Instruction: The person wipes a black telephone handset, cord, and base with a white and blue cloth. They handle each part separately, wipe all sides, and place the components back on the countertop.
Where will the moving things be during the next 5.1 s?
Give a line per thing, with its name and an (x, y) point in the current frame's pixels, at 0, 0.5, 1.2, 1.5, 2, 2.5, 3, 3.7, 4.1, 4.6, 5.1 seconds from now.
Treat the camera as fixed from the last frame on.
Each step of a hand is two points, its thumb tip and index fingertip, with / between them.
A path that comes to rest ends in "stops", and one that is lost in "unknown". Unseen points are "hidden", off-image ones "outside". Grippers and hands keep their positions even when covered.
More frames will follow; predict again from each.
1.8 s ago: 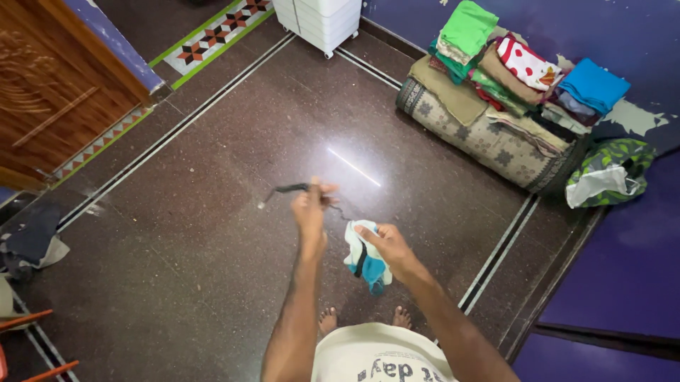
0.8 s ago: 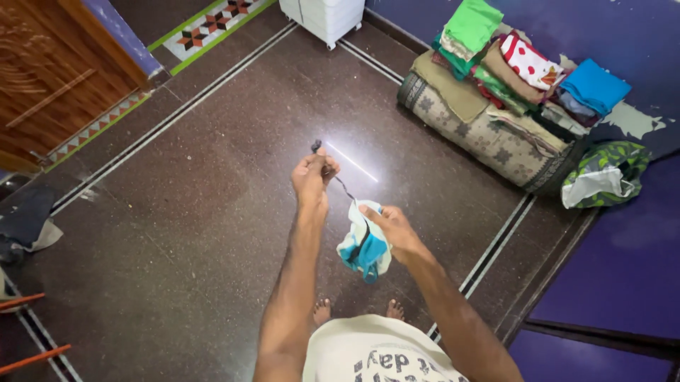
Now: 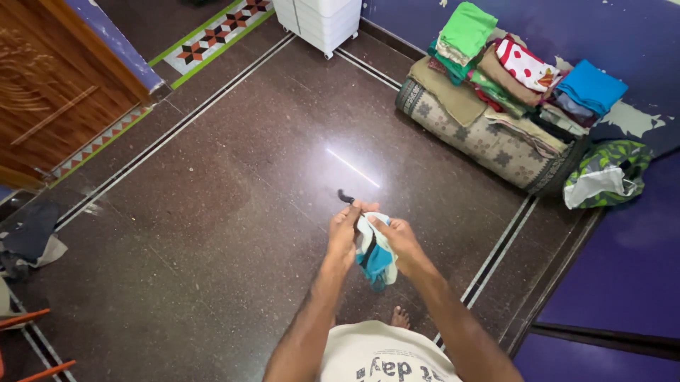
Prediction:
white and blue cloth: (375, 253) (370, 258) (384, 256) (380, 258) (376, 258) (371, 269) (381, 256) (373, 273) (388, 254) (370, 263) (376, 267)
black coiled telephone cord: (354, 209) (336, 192) (376, 221) (364, 215) (345, 198) (330, 191) (354, 216) (322, 208) (372, 224) (347, 209) (331, 196)
left hand: (358, 203)/(371, 206) (327, 175)/(334, 179) (367, 216)/(382, 222) (365, 214)/(375, 215) (339, 187)/(342, 191) (330, 190)/(338, 191) (362, 214)/(376, 214) (304, 182)/(313, 189) (373, 220)/(384, 221) (356, 207)/(363, 209) (320, 181)/(325, 183)
right hand: (373, 218)/(365, 226) (366, 226)/(359, 235) (382, 223)/(373, 231) (376, 226)/(368, 233) (369, 229)/(362, 239) (367, 238)/(360, 247) (379, 224)/(370, 234) (364, 243)/(357, 254) (383, 224)/(375, 235) (373, 228)/(364, 236) (371, 236)/(363, 248)

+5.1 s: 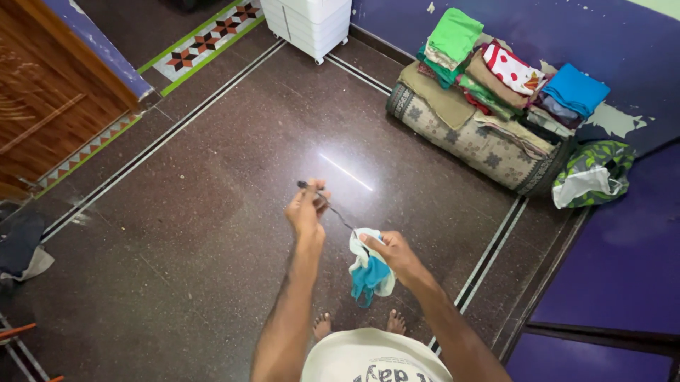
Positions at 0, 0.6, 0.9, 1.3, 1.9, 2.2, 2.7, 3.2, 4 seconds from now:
white and blue cloth: (370, 267) (379, 257) (371, 263) (368, 269) (370, 275) (364, 249) (383, 228) (395, 220) (381, 255)
black coiled telephone cord: (323, 198) (365, 221) (346, 213) (339, 215) (320, 204) (356, 196) (411, 201) (404, 203) (365, 212)
left hand: (311, 184)/(317, 185) (354, 216)/(376, 220) (354, 215)/(363, 217) (344, 209)/(348, 215) (309, 182)/(314, 188) (336, 193)/(348, 195) (345, 226)/(347, 221) (391, 265)/(387, 260) (370, 217)/(371, 223)
right hand: (364, 237)/(357, 248) (378, 224)/(368, 230) (371, 229)/(362, 238) (361, 237)/(357, 249) (363, 242)/(357, 254) (378, 213)/(365, 218) (415, 194)/(403, 195) (421, 191)/(407, 187) (374, 224)/(368, 231)

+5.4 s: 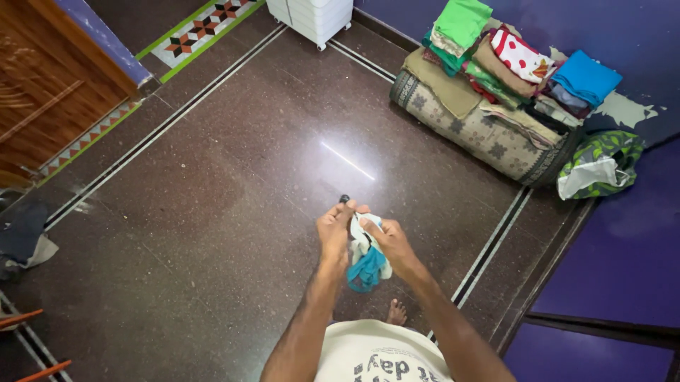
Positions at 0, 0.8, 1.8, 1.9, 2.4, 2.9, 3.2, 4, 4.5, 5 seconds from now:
white and blue cloth: (368, 256) (362, 258) (365, 262) (368, 259) (368, 253) (369, 253) (370, 251) (362, 249) (370, 246) (384, 220)
black coiled telephone cord: (348, 206) (341, 200) (330, 206) (345, 210) (348, 211) (336, 196) (351, 202) (348, 198) (349, 193) (371, 172)
left hand: (353, 204)/(358, 209) (334, 194)/(352, 197) (319, 187)/(326, 193) (332, 194)/(344, 198) (350, 206)/(358, 209) (331, 184)/(336, 188) (343, 191)/(352, 192) (343, 187)/(347, 191) (340, 180)/(347, 183) (373, 169)/(388, 172)
right hand: (365, 222)/(356, 234) (365, 223)/(357, 232) (358, 232)/(353, 242) (365, 227)/(359, 237) (365, 223)/(358, 231) (367, 225)/(360, 235) (372, 214)/(364, 223) (365, 214)/(356, 224) (369, 210)/(363, 221) (386, 185)/(376, 196)

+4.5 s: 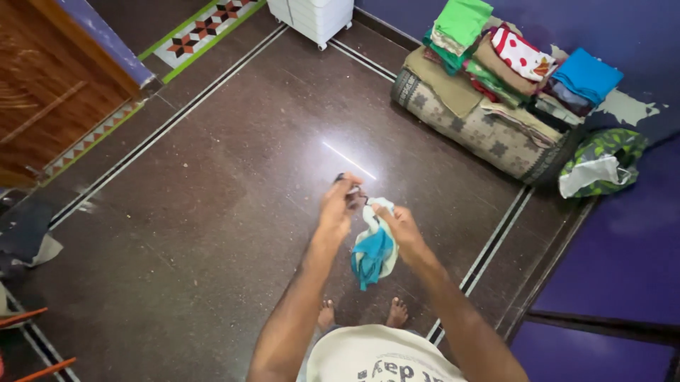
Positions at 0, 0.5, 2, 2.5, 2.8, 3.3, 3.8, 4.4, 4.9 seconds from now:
white and blue cloth: (374, 244) (389, 218) (390, 231) (417, 264) (436, 298) (548, 345) outside outside outside
black coiled telephone cord: (354, 191) (376, 170) (364, 191) (395, 215) (431, 240) (503, 277) outside outside outside
left hand: (344, 177)/(351, 180) (378, 167)/(392, 170) (363, 181)/(377, 182) (412, 218)/(424, 221) (439, 241)/(450, 250) (523, 295)/(526, 295) outside outside outside
right hand: (374, 207)/(367, 218) (390, 182)/(381, 194) (398, 198)/(387, 201) (422, 234)/(412, 239) (456, 269)/(444, 270) (595, 333)/(581, 328) outside outside outside

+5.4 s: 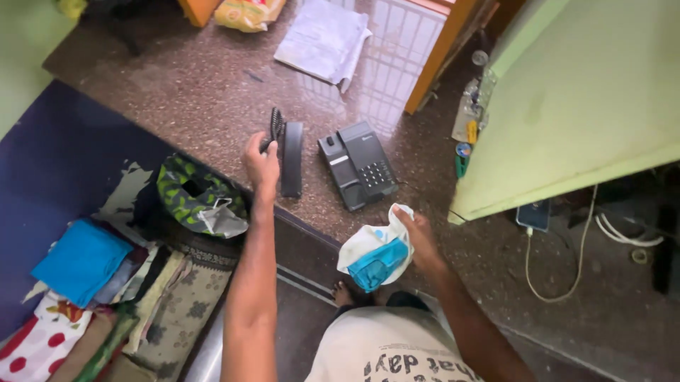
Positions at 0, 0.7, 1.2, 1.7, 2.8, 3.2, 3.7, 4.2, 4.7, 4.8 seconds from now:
white and blue cloth: (376, 253) (417, 253) (426, 266) (409, 259) (406, 259) (408, 262) (422, 236) (430, 239) (418, 252) (418, 252)
black telephone base: (358, 166) (363, 162) (355, 190) (357, 202) (367, 213) (371, 213) (359, 208) (364, 211) (372, 199) (370, 193)
short thin black phone cable: hidden hidden (372, 164) (371, 172) hidden hidden (367, 180) (375, 186) (385, 174) (381, 171)
left hand: (275, 143)/(267, 134) (408, 164)/(352, 161) (362, 212)/(376, 189) (332, 219)/(361, 200) (341, 224)/(367, 204) (347, 221)/(370, 208) (344, 218)/(358, 206) (342, 213)/(353, 202) (355, 196)/(342, 173) (359, 193)/(340, 173)
right hand: (396, 209)/(393, 217) (417, 214)/(416, 218) (430, 201)/(422, 195) (396, 189)/(396, 179) (387, 184)/(393, 181) (392, 186)/(394, 183) (430, 163)/(432, 162) (430, 171)/(432, 162) (403, 179)/(403, 159) (401, 179)/(402, 158)

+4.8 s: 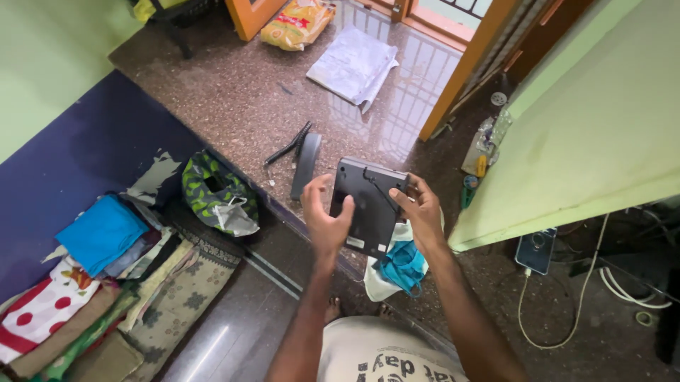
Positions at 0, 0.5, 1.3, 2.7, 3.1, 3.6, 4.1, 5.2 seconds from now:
white and blue cloth: (397, 264) (397, 264) (397, 264) (397, 264) (397, 264) (397, 264) (397, 264) (401, 243)
black telephone base: (368, 208) (353, 201) (363, 207) (371, 195) (378, 184) (437, 135) (439, 156) (341, 221)
short thin black phone cable: (378, 187) (366, 184) (362, 189) hidden (336, 197) (347, 179) (354, 166) (354, 166)
left hand: (349, 200)/(335, 179) (374, 196)/(362, 194) (364, 190)/(360, 191) (363, 187)/(360, 185) (335, 204)/(334, 201) (393, 193)/(396, 192) (364, 188)/(369, 189) (320, 226)/(331, 225)
right hand: (393, 194)/(398, 176) (387, 195)/(393, 174) (390, 200)/(398, 177) (384, 199)/(398, 179) (411, 183)/(422, 174) (474, 152)/(491, 144) (474, 163)/(488, 153) (408, 191)/(411, 187)

